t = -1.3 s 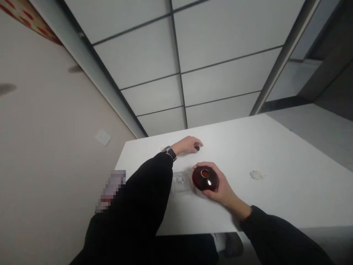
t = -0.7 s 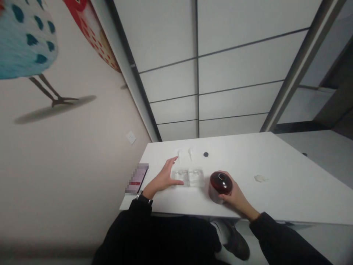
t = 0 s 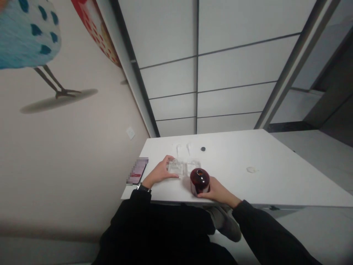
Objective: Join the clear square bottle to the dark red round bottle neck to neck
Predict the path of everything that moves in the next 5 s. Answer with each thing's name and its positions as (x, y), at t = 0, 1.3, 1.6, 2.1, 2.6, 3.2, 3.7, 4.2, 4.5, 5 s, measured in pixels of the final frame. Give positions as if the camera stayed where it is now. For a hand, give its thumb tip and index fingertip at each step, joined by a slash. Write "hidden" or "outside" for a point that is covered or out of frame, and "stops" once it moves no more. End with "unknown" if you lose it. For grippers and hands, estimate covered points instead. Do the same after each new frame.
dark red round bottle: (200, 182) (198, 175) (197, 174) stops
clear square bottle: (176, 169) (179, 165) (178, 166) (179, 167) (179, 165) (179, 164) stops
left hand: (180, 177)/(175, 160) (183, 176)/(181, 152) (182, 178)/(181, 151) (181, 180)/(177, 155) (183, 178)/(181, 155) (184, 177)/(183, 157) (184, 175)/(185, 157) (185, 171)/(184, 159) stops
right hand: (195, 196)/(195, 181) (199, 196)/(194, 162) (196, 192)/(193, 163) (196, 193)/(194, 163) (197, 195)/(195, 164) (197, 194)/(195, 163) stops

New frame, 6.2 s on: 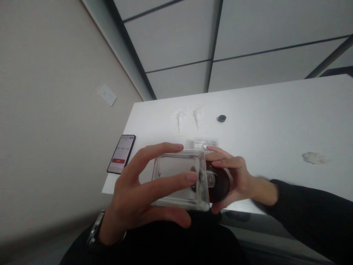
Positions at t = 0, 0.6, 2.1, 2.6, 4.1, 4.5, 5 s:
dark red round bottle: (214, 182) (215, 182) (218, 183) (220, 183) (222, 182) stops
clear square bottle: (181, 180) (182, 180) (188, 182) (191, 181) (197, 179) (199, 179) (200, 179)
left hand: (191, 224)/(192, 179) (192, 228)/(195, 186) (202, 198)/(209, 185) (202, 200)/(202, 194) (217, 209)/(216, 195) (217, 210)/(217, 197) (217, 208)/(222, 198)
right hand: (213, 221)/(211, 165) (213, 220)/(215, 165) (209, 213)/(215, 163) (210, 212)/(213, 163) (211, 214)/(217, 164) stops

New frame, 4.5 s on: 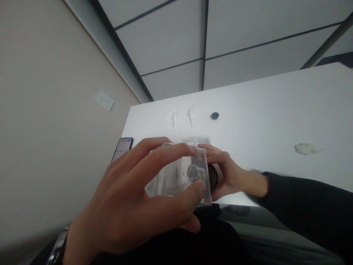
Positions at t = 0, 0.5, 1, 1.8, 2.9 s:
dark red round bottle: (211, 177) (212, 177) (212, 177) (214, 178) (209, 186)
clear square bottle: (180, 174) (182, 174) (185, 173) (191, 174) (198, 181)
left hand: (194, 201)/(197, 189) (196, 200)/(199, 190) (201, 207)/(201, 188) (201, 205)/(203, 189) (228, 229)/(224, 183)
right hand: (204, 209)/(202, 160) (202, 209)/(195, 163) (201, 207)/(201, 162) (203, 208)/(198, 163) (204, 206)/(194, 161)

